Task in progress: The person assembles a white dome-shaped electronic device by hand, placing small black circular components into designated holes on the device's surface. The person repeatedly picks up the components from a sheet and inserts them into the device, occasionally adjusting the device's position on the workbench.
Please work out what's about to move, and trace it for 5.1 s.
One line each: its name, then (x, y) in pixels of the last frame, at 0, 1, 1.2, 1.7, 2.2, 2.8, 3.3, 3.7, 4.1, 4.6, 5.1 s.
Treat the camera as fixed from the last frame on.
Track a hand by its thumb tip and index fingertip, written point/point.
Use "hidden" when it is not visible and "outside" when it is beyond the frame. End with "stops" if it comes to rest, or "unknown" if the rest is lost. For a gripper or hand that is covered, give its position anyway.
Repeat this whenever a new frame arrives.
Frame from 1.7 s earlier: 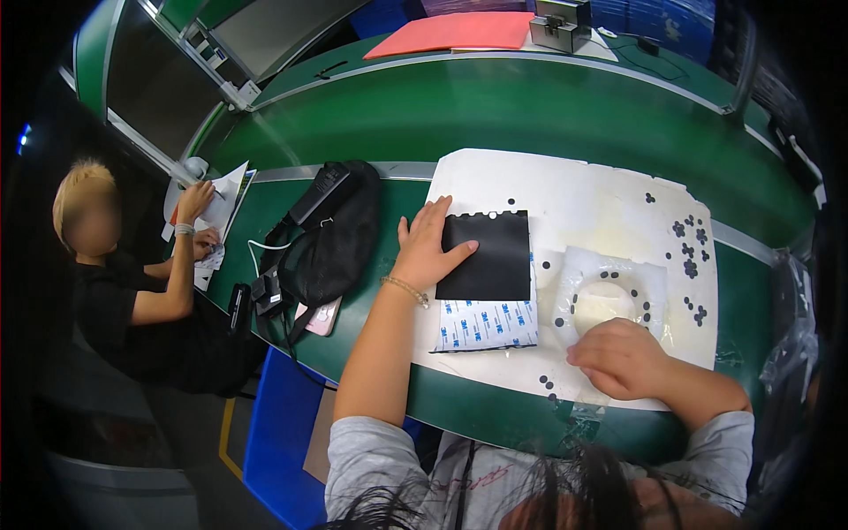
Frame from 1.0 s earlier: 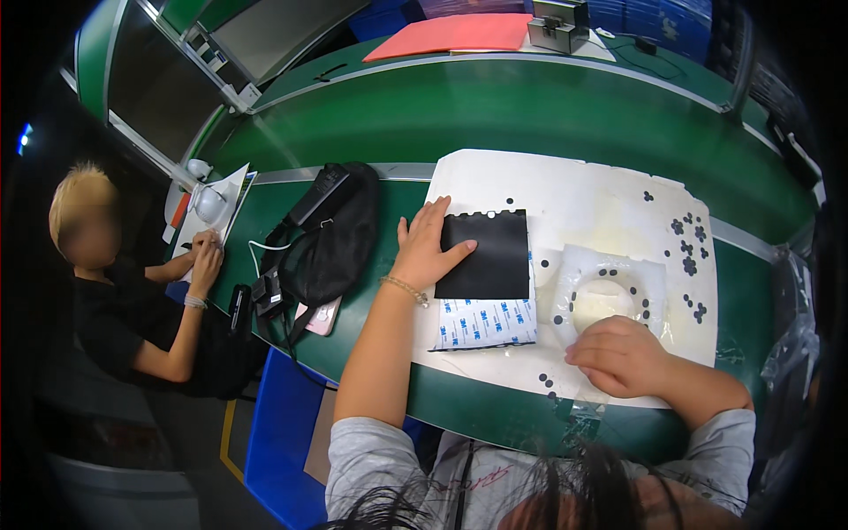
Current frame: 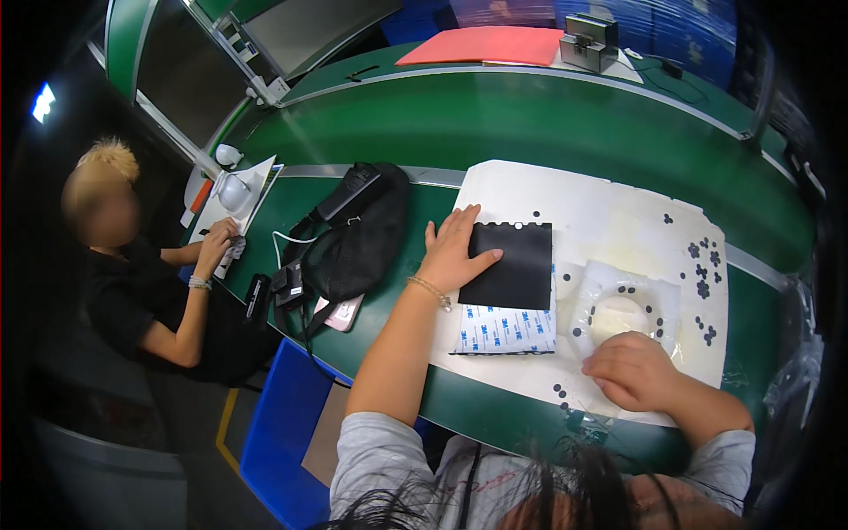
right hand: (601, 379)/(588, 371) (588, 376)/(578, 348) (554, 363)/(562, 303) (542, 345)/(556, 311) (578, 307)/(587, 292) (615, 256)/(617, 235) (579, 308)/(582, 281) (564, 321)/(572, 304) (566, 326)/(576, 306) (555, 328)/(566, 300) (569, 309)/(571, 295)

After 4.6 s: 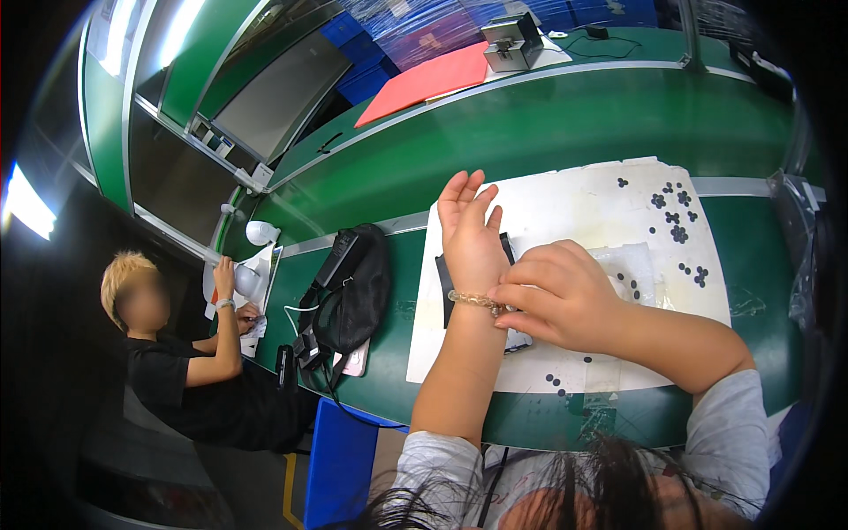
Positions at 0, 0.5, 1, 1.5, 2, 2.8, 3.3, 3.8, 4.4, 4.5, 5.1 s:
left hand: (481, 195)/(463, 172) (479, 194)/(462, 174) (482, 194)/(463, 169) (495, 202)/(475, 174) (470, 198)/(448, 175) (484, 201)/(461, 178) (489, 201)/(461, 180) (485, 204)/(463, 181) (476, 195)/(457, 173) (475, 195)/(455, 170) (462, 202)/(441, 165)
right hand: (508, 322)/(503, 296) (513, 302)/(509, 290) (527, 292)/(516, 283) (522, 293)/(513, 282) (518, 334)/(520, 305) (524, 301)/(524, 288) (525, 293)/(539, 281) (525, 294)/(524, 279) (531, 307)/(536, 291) (529, 305)/(535, 289) (529, 307)/(544, 295)

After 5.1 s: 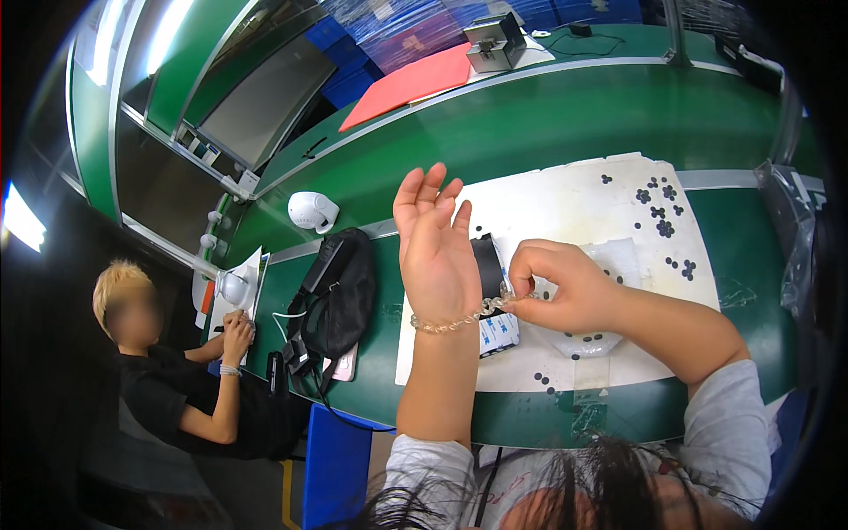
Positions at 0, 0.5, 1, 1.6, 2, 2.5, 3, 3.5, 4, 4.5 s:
black adhesive pad sheet with 3M backing: (490, 291) (490, 291) (490, 291) (490, 291) (490, 291) (490, 291) (490, 291) (474, 298) (487, 314) (476, 312)
white dome-shaped device: (311, 211) (311, 211) (311, 211) (311, 211) (311, 211) (311, 211) (311, 211) (311, 211) (407, 167) (491, 177)
left hand: (441, 206)/(419, 169) (515, 221)/(521, 180) (524, 263)/(541, 224) (501, 265)/(501, 245) (479, 217)/(479, 201) (475, 199)/(461, 170) (394, 215)/(377, 189) (465, 285)/(431, 253) (470, 300)/(469, 269) (453, 293)/(455, 274)
right hand: (513, 308)/(528, 295) (549, 269)/(561, 259) (542, 264)/(557, 251) (535, 269)/(551, 263) (526, 299)/(538, 292) (509, 311)/(503, 295) (517, 282)/(498, 257) (471, 253)/(467, 242) (410, 206)/(427, 185) (508, 135)/(515, 132)

